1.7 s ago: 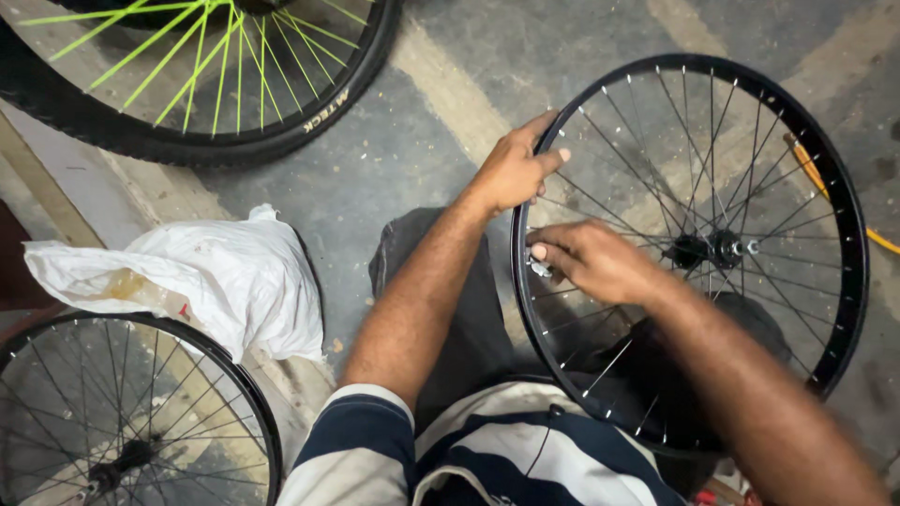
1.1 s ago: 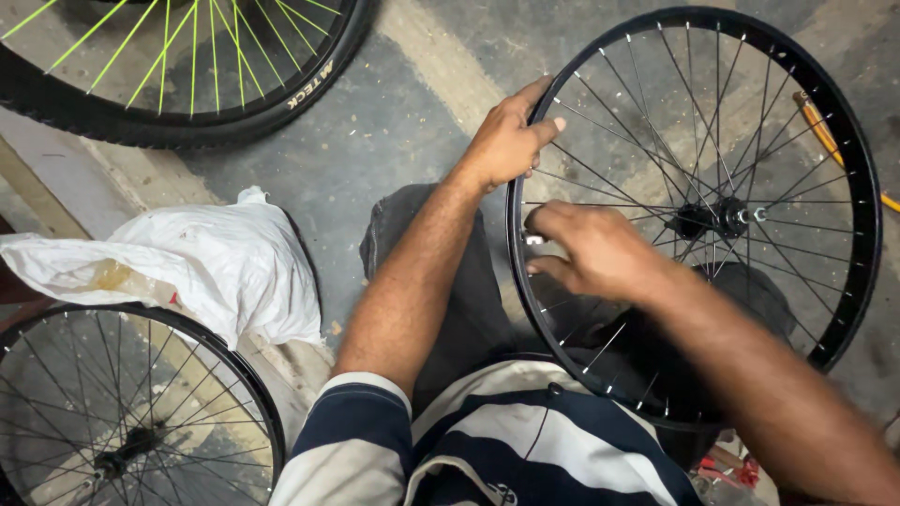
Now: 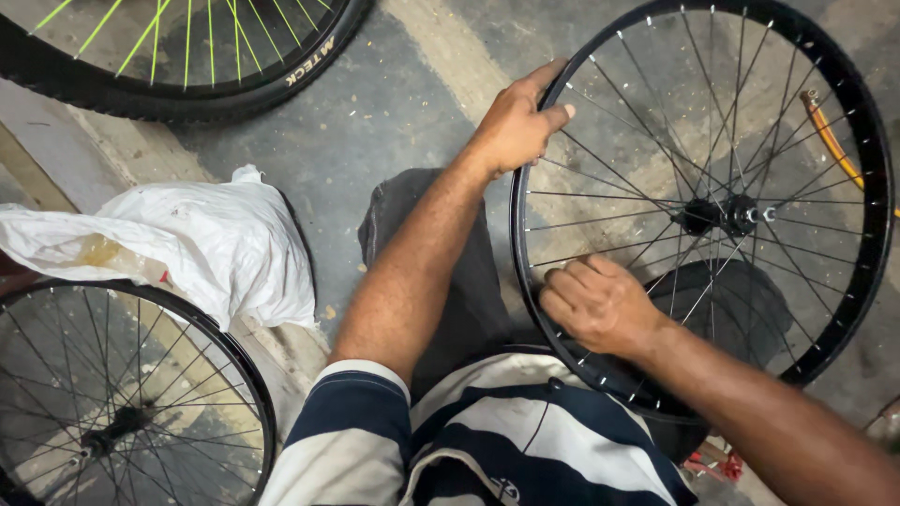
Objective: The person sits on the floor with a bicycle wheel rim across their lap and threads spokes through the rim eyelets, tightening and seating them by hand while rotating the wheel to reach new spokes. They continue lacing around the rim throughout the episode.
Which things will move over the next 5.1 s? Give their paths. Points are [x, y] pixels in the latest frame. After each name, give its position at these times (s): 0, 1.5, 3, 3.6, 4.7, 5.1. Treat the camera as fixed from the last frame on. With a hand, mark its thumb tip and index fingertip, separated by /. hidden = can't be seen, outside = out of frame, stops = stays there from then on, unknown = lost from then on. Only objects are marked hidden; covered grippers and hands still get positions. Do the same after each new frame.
right hand: [556, 312]/[557, 296] [556, 316]/[558, 284] [557, 325]/[541, 275] [565, 299]/[559, 276] [551, 297]/[547, 282] [554, 302]/[542, 279]

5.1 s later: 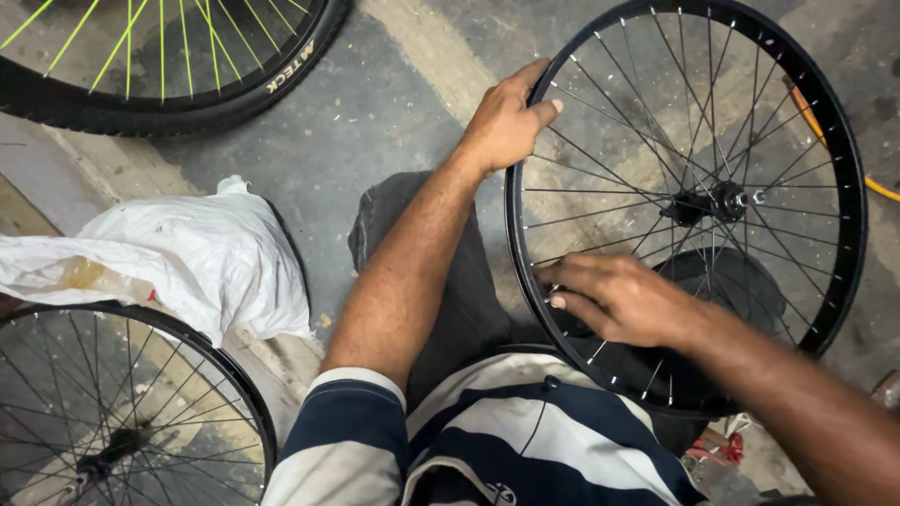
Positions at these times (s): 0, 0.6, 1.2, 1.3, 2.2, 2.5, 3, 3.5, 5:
black spoked bicycle wheel: [693, 204] [696, 207] [699, 205] [701, 204] [706, 205] [699, 203] [710, 211] [718, 200] [701, 202]
small round metal spoke wrench: [551, 295] [556, 304] [558, 296] [559, 296] [561, 299] [562, 300] [622, 250] [625, 247] [539, 211]
left hand: [554, 106]/[544, 61] [554, 107]/[545, 61] [555, 106]/[545, 62] [553, 106]/[543, 62] [553, 107]/[545, 58] [551, 108]/[542, 68] [534, 216]/[515, 190] [568, 107]/[561, 53] [564, 105]/[558, 54]
right hand: [556, 301]/[542, 278] [549, 294]/[564, 296] [574, 302]/[572, 289] [574, 301]/[565, 282] [558, 305]/[557, 291] [569, 317]/[564, 293] [627, 264]/[627, 246] [626, 271]/[635, 245] [543, 228]/[539, 207]

